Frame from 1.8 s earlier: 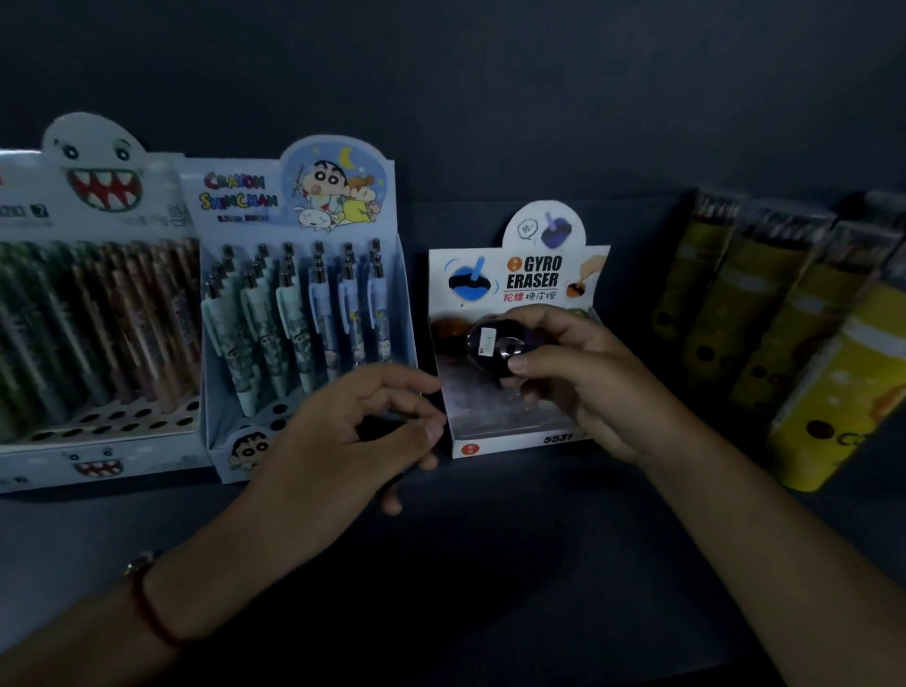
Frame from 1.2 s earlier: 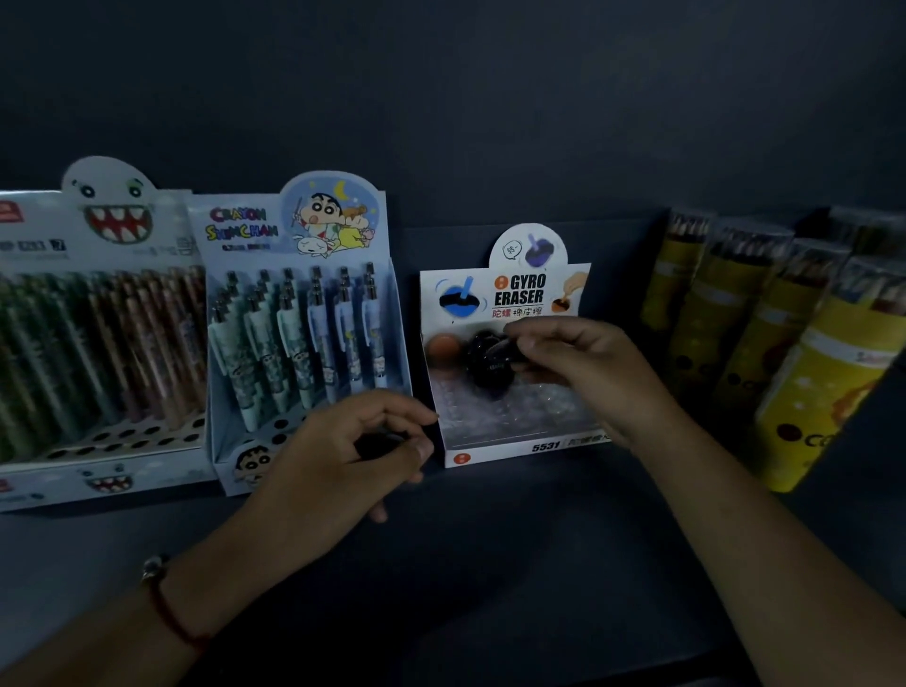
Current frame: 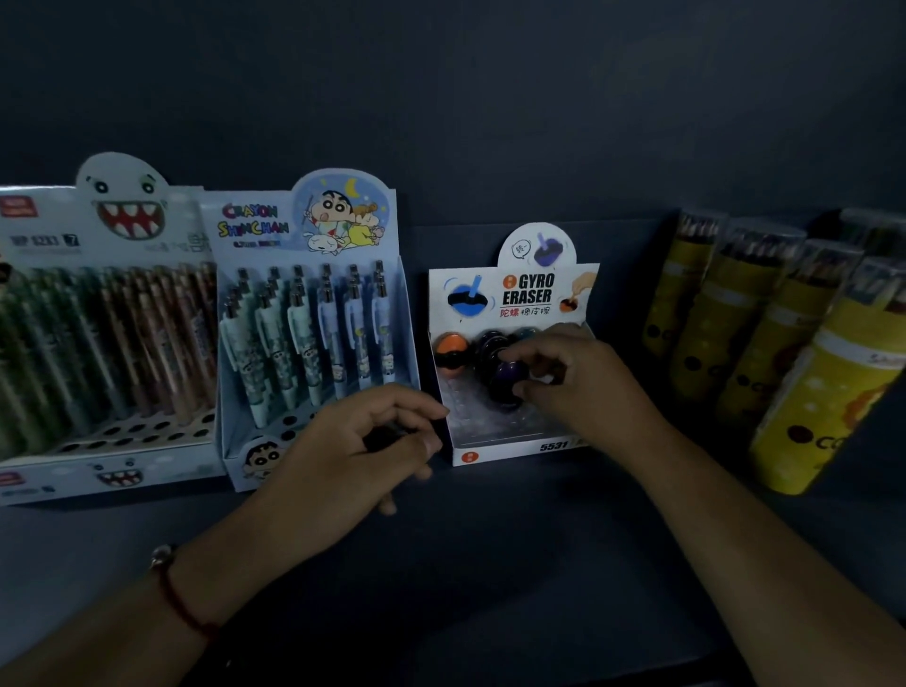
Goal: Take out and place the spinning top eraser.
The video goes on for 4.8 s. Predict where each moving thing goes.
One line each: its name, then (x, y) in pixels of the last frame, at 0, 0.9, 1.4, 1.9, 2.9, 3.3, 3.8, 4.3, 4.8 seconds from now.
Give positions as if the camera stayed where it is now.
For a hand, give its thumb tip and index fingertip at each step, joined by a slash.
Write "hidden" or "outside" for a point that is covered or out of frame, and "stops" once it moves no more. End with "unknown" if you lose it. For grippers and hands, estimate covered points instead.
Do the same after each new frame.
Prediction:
blue spinning top eraser: (382, 438) (434, 391) (461, 408) (543, 334) (541, 352) (534, 348) (537, 346) (516, 363) hidden
left hand: (430, 433)/(451, 422) (427, 407)/(441, 374) (441, 414)/(463, 376) (509, 492)/(519, 443) (529, 497)/(536, 457) (529, 499)/(536, 456) (528, 493)/(541, 446) (638, 678)/(684, 638) unknown
right hand: (514, 391)/(499, 355) (439, 426)/(443, 375) (462, 402)/(450, 386) (544, 339)/(537, 301) (550, 358)/(538, 332) (549, 352)/(537, 328) (550, 347)/(543, 329) (629, 555)/(621, 502) unknown

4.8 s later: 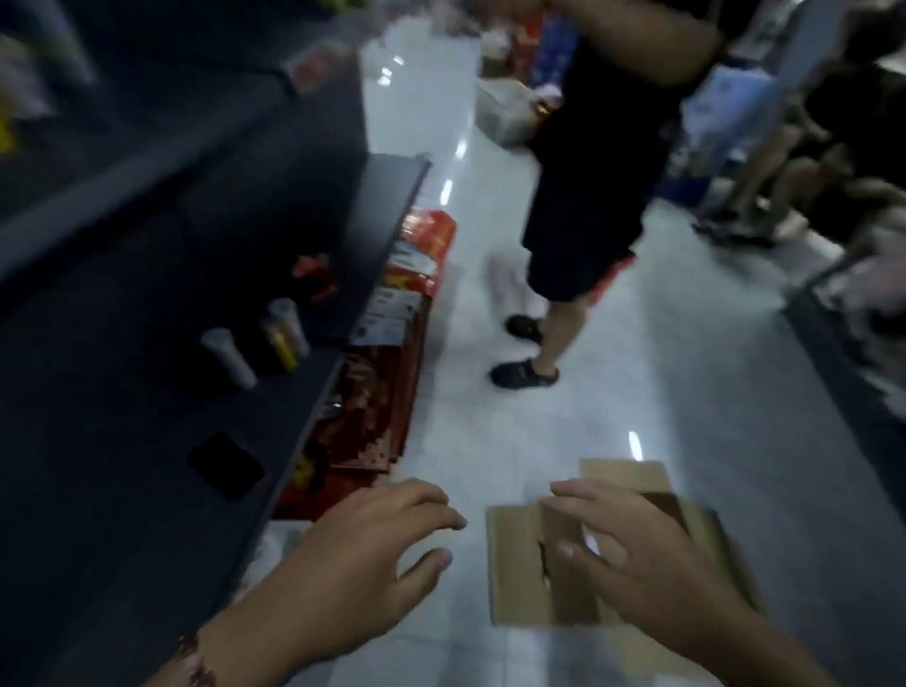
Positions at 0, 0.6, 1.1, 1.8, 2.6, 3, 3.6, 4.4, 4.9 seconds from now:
purple spinning top eraser: hidden (750, 542) (642, 576) (636, 576) (628, 576) (619, 571) (660, 481) (556, 285) outside
yellow-green spinning top eraser: hidden (764, 564) (659, 602) (629, 616) (630, 595) (616, 589) (654, 506) hidden hidden
yellow-green spinning top eraser: hidden (664, 618) (664, 618) (650, 608) (634, 596) (615, 616) (678, 507) (602, 301) outside
left hand: (460, 552)/(478, 514) (740, 575)/(737, 564) (643, 597)/(640, 587) (627, 592)/(625, 597) (636, 591)/(634, 581) (623, 584)/(625, 578) (666, 495)/(662, 487) (579, 278)/(574, 288) outside
right hand: (558, 559)/(528, 510) (793, 609)/(777, 584) (666, 618)/(659, 605) (638, 617)/(637, 610) (635, 585)/(631, 586) (623, 620)/(621, 603) (686, 508)/(679, 491) (596, 304)/(572, 281) outside

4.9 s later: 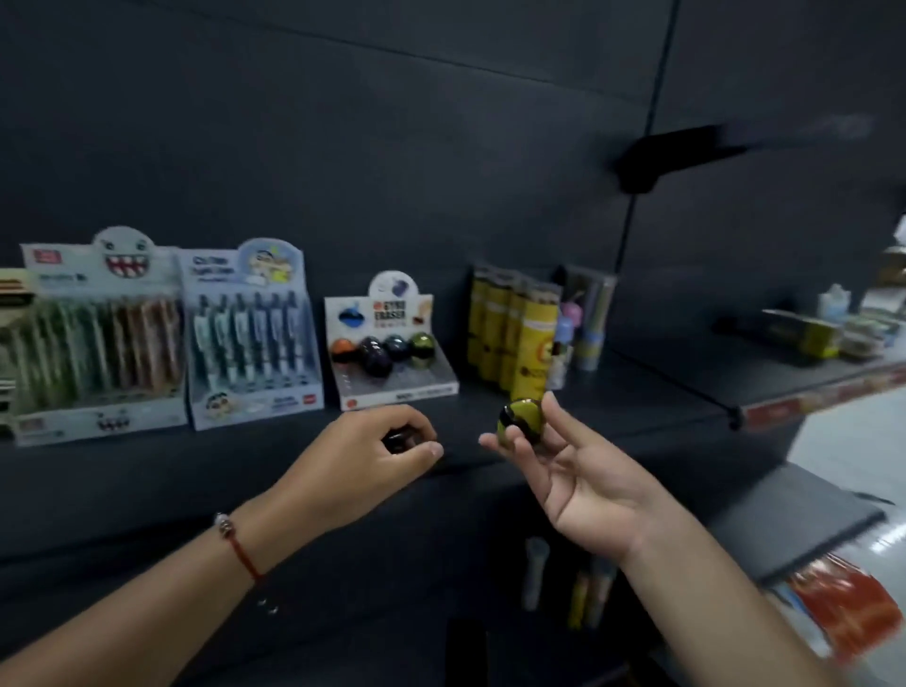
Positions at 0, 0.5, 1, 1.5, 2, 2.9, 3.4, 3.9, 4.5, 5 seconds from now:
purple spinning top eraser: (401, 438) hidden hidden hidden (345, 370) hidden hidden hidden (362, 352) (366, 351)
yellow-green spinning top eraser: hidden (383, 384) (360, 382) (364, 376) (343, 358) (438, 332) (434, 338) (424, 353) (410, 340) hidden
yellow-green spinning top eraser: (520, 421) (426, 327) (421, 341) (419, 344) (411, 336) stops
left hand: (443, 442)/(439, 447) (404, 375)/(403, 373) (390, 375)/(391, 370) (399, 370)/(395, 363) (333, 319)/(371, 335) (368, 346)/(379, 367) (373, 350)/(383, 370) (378, 356)/(384, 370) (361, 349)/(370, 343) (390, 358)/(387, 336)
right hand: (536, 397)/(502, 417) (437, 311)/(426, 321) (430, 336)/(421, 329) (427, 342)/(423, 331) (334, 379)/(335, 336) (426, 332)/(428, 322) (430, 346)/(440, 315) (435, 358)/(421, 336) (411, 337)/(409, 329) (383, 350)/(376, 350)

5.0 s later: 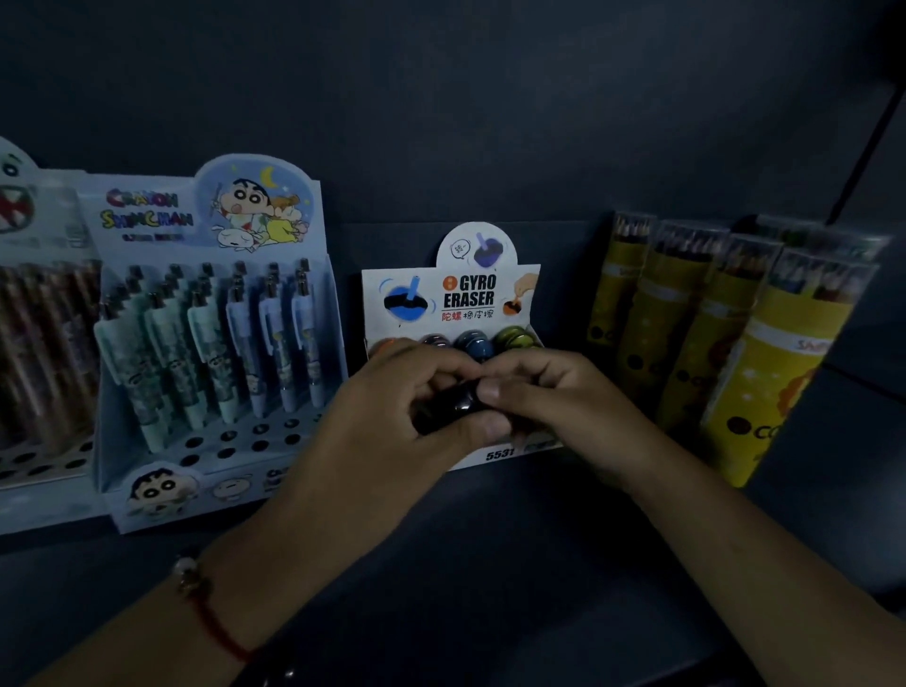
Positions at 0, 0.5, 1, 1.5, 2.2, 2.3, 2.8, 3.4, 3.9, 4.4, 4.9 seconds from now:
purple spinning top eraser: (456, 402) (489, 376) (463, 403) stops
left hand: (508, 421)/(499, 368) (466, 507)/(443, 473) (481, 494)/(450, 479) (603, 606)/(623, 540) unknown
right hand: (485, 392)/(467, 387) (493, 364)/(487, 349) (457, 399)/(457, 372) (509, 419)/(505, 362) unknown

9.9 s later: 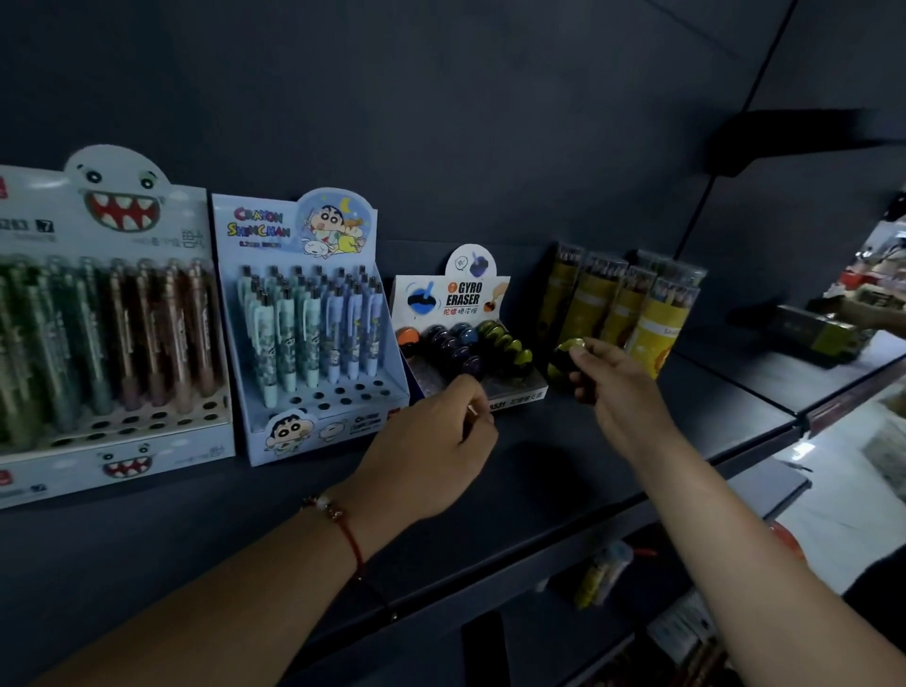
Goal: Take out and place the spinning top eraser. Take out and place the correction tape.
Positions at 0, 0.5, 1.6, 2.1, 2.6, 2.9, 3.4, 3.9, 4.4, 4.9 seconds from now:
yellow-green spinning top eraser: (568, 360) (536, 366) (533, 366) (533, 366) (533, 366) (533, 366) (533, 366) (533, 366) hidden hidden
orange spinning top eraser: hidden hidden (504, 426) (488, 346) (423, 329) (414, 335) (417, 339) (551, 414) hidden hidden
left hand: (493, 411)/(492, 417) (488, 414)/(487, 414) (464, 406)/(503, 391) (461, 368)/(465, 354) (488, 464)/(479, 395) (489, 459)/(482, 391) (490, 459)/(485, 397) (670, 685)/(683, 648) unknown
right hand: (572, 348)/(570, 342) (533, 365)/(529, 351) (470, 449)/(496, 388) (478, 342)/(475, 336) (414, 333)/(413, 324) (416, 349)/(419, 334) (425, 345)/(413, 326) outside/(745, 659) unknown

